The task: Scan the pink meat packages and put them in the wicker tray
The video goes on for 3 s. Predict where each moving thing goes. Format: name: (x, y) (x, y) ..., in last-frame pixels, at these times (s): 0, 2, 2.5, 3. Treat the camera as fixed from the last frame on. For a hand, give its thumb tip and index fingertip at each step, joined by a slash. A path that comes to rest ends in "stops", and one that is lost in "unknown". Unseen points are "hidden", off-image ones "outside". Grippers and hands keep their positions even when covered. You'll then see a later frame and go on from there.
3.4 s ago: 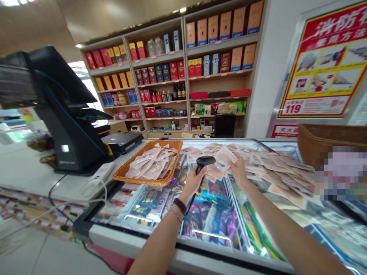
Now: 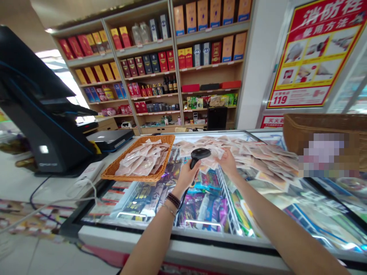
black handheld barcode scanner: (199, 155) (156, 145) (191, 150) (193, 154)
left hand: (202, 160)/(197, 167) (160, 147)/(159, 157) (196, 153)/(192, 162) (198, 157)/(194, 165)
right hand: (211, 156)/(219, 149) (203, 142)/(203, 139) (215, 163)/(212, 161) (215, 162)/(222, 154)

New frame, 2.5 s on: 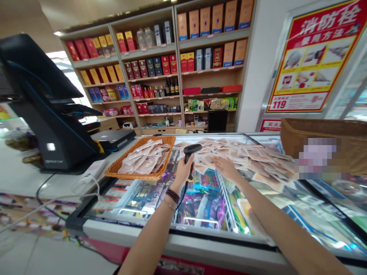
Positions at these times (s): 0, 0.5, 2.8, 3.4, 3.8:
black handheld barcode scanner: (191, 150) (192, 154) (131, 141) (146, 146) (181, 145)
pink meat package: hidden (212, 161) (168, 135) hidden hidden
left hand: (196, 153)/(191, 162) (197, 157)/(193, 165) (136, 144)/(135, 156) (150, 148)/(149, 158) (187, 149)/(183, 157)
right hand: (214, 164)/(211, 162) (214, 163)/(221, 155) (169, 134)/(175, 135) (195, 145)/(197, 145) (221, 158)/(221, 157)

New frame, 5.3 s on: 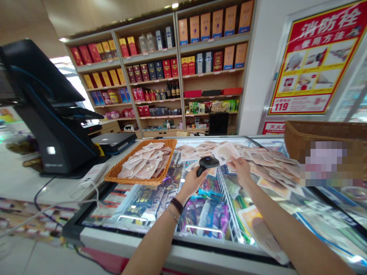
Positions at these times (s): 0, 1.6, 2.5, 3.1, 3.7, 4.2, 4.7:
black handheld barcode scanner: (207, 163) hidden (196, 162) (197, 163) (188, 157) (147, 143) (132, 151)
pink meat package: hidden hidden (217, 160) (218, 159) (218, 158) (183, 142) (152, 148)
right hand: (227, 154)/(236, 162) (189, 150)/(191, 148) (214, 164)/(221, 161) (217, 162)/(225, 159) (215, 160)/(224, 157) (184, 145)/(189, 142) (154, 143)/(158, 141)

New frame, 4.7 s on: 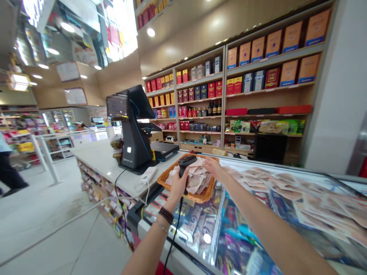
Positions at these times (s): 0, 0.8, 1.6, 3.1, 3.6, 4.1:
black handheld barcode scanner: (186, 163) (233, 176) (250, 192) (214, 166) (185, 166) (214, 167)
pink meat package: (250, 201) (249, 199) (275, 193) (251, 176) (199, 163) hidden
left hand: (191, 166)/(187, 175) (241, 182)/(233, 189) (258, 199)/(247, 206) (218, 171)/(214, 180) (190, 171)/(188, 178) (220, 172)/(215, 181)
right hand: (201, 158)/(204, 157) (247, 202)/(256, 198) (277, 197)/(287, 202) (252, 178)/(258, 177) (210, 164)/(214, 161) (271, 175)/(275, 177)

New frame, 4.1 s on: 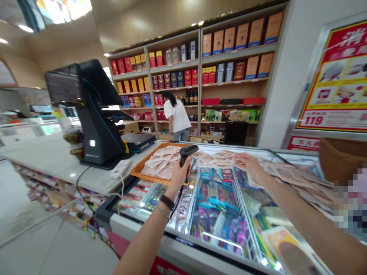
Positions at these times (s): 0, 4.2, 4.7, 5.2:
black handheld barcode scanner: (187, 152) (210, 161) stops
left hand: (192, 156)/(188, 165) (215, 164)/(209, 173) (212, 166)/(208, 174) (215, 167)/(210, 175)
right hand: (233, 155)/(236, 156) (224, 174)/(222, 172) (231, 165)/(234, 167) (228, 164)/(234, 166)

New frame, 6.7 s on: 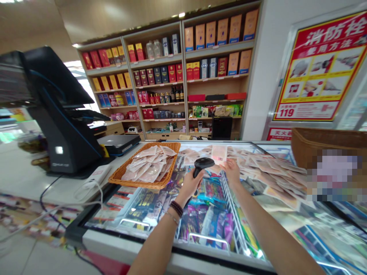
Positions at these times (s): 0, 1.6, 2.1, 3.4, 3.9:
black handheld barcode scanner: (203, 164) (163, 152) (200, 165) (194, 161) hidden
pink meat package: hidden (212, 165) (216, 165) (219, 161) (181, 145)
left hand: (206, 170)/(200, 176) (167, 156)/(164, 166) (204, 168)/(198, 176) (199, 165)/(194, 174) unknown
right hand: (221, 159)/(226, 161) (213, 153)/(215, 154) (209, 166)/(219, 163) (218, 164)/(222, 161) (181, 146)/(185, 145)

